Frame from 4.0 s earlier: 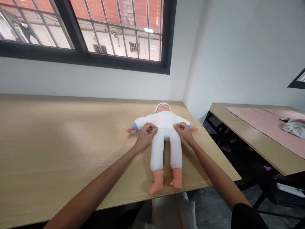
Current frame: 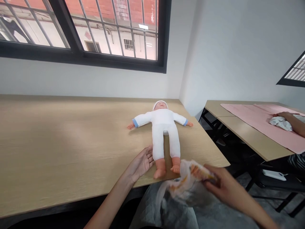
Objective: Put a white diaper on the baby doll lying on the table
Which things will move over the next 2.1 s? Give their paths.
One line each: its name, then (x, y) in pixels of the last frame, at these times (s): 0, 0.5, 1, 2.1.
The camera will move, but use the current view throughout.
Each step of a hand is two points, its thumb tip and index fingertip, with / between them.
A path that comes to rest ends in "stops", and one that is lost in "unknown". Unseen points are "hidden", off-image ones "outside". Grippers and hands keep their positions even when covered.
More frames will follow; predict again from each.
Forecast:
baby doll in white outfit: (164, 127) (165, 125) (164, 125) (167, 115)
white diaper with orange print: (187, 184) (188, 179) hidden (179, 150)
left hand: (151, 149)/(154, 149) (161, 151)/(175, 154) (159, 150)/(175, 148) (163, 95)/(180, 101)
right hand: (203, 185)/(197, 183) (193, 164)/(183, 156) unknown

